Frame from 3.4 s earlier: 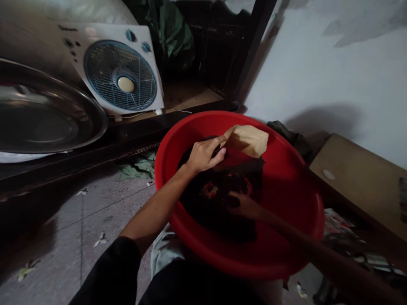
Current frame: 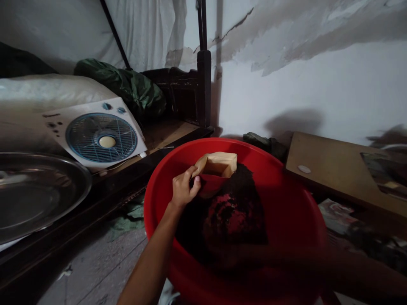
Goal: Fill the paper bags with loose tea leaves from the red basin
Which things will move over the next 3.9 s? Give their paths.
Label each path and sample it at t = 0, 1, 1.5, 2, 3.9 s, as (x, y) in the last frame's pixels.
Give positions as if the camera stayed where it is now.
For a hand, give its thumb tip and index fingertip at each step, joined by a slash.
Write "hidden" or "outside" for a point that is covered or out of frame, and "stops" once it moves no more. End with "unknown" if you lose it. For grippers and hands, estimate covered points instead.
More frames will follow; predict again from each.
left hand: (198, 177)/(198, 168) (200, 175)/(198, 174) (190, 169)/(190, 168) (188, 170)/(191, 163) (191, 170)/(193, 172)
right hand: (211, 271)/(202, 253) (240, 135)/(240, 142) (229, 226)/(230, 220) (221, 217)/(221, 213) (222, 199)/(226, 198)

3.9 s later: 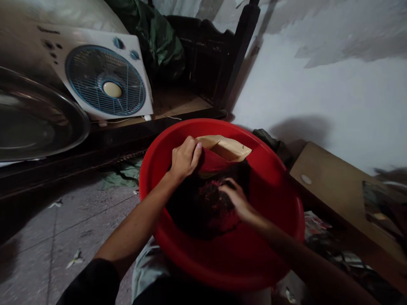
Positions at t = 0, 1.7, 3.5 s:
right hand: (219, 183)/(222, 182) (207, 234)/(203, 224) unknown

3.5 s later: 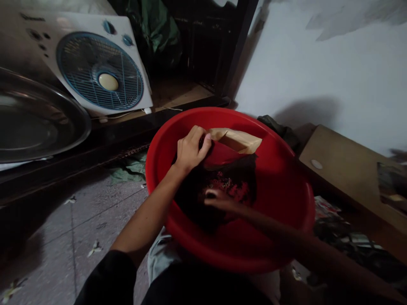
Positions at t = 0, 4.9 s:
left hand: (210, 135)/(206, 138) (217, 140)/(214, 143)

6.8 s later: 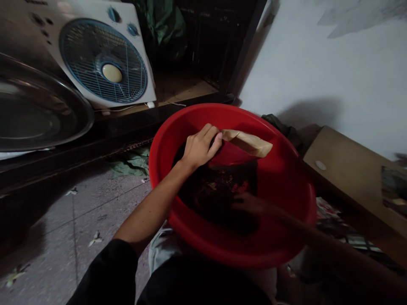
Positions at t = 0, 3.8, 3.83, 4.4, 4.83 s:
left hand: (222, 134)/(218, 138) (224, 135)/(220, 139) (224, 135)/(220, 139) (230, 142)/(223, 143) (234, 152)/(225, 139)
right hand: (230, 194)/(235, 196) (214, 190)/(212, 192) (217, 188)/(217, 191) (295, 124)/(293, 127) (285, 120)/(292, 126)

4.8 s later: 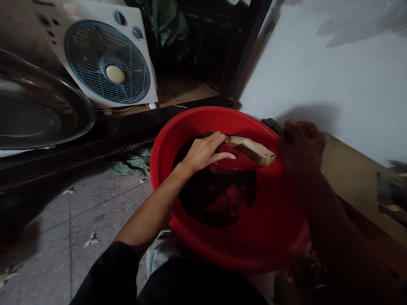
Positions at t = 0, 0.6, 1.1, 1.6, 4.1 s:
red and brown paper bag: (243, 155) (226, 144) (214, 140) (218, 143) (218, 139)
left hand: (235, 156)/(226, 142) (208, 126)/(204, 127) (190, 118)/(189, 121) (195, 122)/(193, 125) (193, 118)/(194, 124)
right hand: (285, 126)/(291, 132) (213, 176)/(219, 168) (186, 208)/(184, 198) (225, 215)/(222, 214) (204, 189)/(207, 190)

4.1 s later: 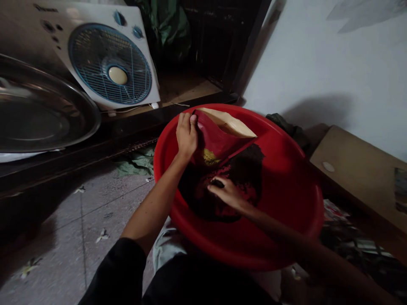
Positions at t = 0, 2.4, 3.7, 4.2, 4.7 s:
red and brown paper bag: (221, 137) (229, 142) (228, 144) stops
left hand: (195, 116)/(196, 123) (208, 121)/(207, 128) (209, 122)/(208, 127) (207, 122)/(206, 128) (206, 122)/(204, 129)
right hand: (207, 187)/(211, 188) (232, 194)/(238, 194) (245, 168)/(248, 159) unknown

